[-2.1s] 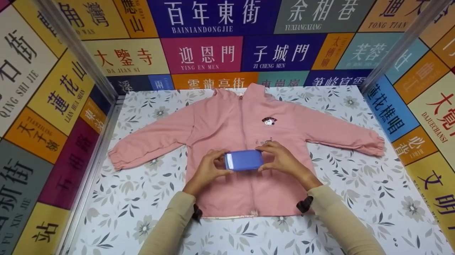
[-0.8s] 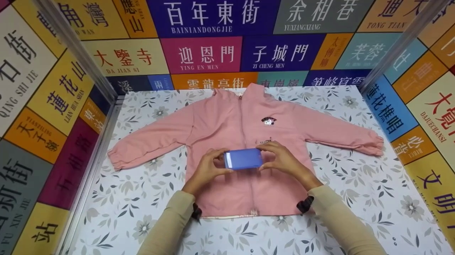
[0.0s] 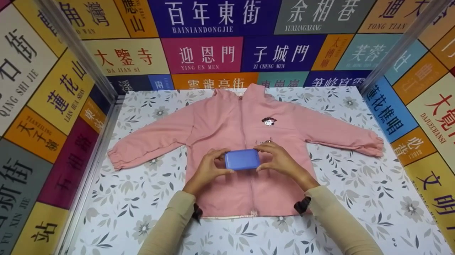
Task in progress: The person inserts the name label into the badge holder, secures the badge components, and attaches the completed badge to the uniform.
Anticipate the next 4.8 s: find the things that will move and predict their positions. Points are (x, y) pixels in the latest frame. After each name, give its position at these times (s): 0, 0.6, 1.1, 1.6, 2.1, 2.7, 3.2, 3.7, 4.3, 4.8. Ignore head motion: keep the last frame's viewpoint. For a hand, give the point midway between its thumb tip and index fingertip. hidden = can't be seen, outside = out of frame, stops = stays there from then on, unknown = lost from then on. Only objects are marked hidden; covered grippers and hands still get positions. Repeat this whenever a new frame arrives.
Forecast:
right hand: (260, 156) (259, 156) (259, 156) (259, 156) (260, 149) (262, 144) (259, 141) (256, 139) stops

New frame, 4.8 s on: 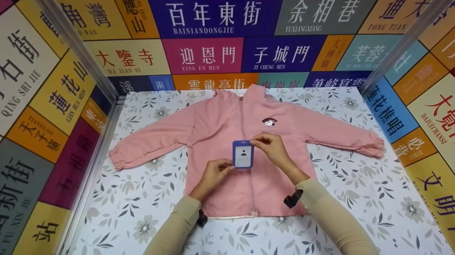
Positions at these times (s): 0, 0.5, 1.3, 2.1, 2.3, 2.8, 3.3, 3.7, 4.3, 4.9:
metal badge clip with clear strap: (265, 142) (265, 142) (265, 142) (266, 143) (266, 142) (266, 139) (266, 133) (263, 130) (260, 128) (256, 129)
right hand: (255, 138) (259, 133) (273, 132) (273, 138) (273, 138) (274, 137) (273, 132) (271, 127) (267, 121) (262, 122)

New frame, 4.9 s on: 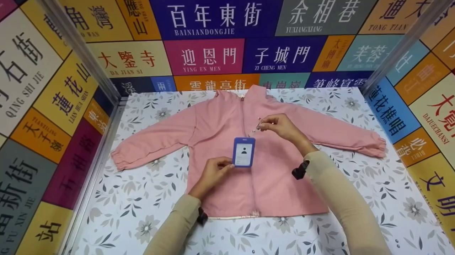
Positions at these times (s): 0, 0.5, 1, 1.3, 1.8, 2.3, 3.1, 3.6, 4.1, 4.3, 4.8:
metal badge clip with clear strap: (257, 130) (255, 131) (253, 131) (253, 132) (252, 132) (250, 133) (247, 134) (245, 134) stops
left hand: (239, 161) (239, 161) (238, 161) (238, 161) (238, 162) (239, 161) (239, 157) (242, 146) (246, 144) stops
right hand: (263, 123) (261, 125) (259, 126) (258, 127) (257, 127) (254, 127) (252, 129) (251, 130) (250, 131) stops

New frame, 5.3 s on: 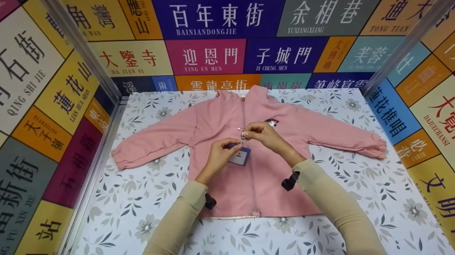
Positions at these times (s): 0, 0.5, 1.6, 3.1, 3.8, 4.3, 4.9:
blue badge holder with name card: (239, 156) (238, 158) (238, 160) (231, 161) (228, 158) stops
metal badge clip with clear strap: (242, 137) (241, 138) (239, 137) (230, 137) (229, 137) (226, 137) (225, 137)
left hand: (247, 141) (246, 140) (245, 140) (231, 140) (216, 132) stops
right hand: (247, 131) (245, 132) (244, 130) (233, 129) stops

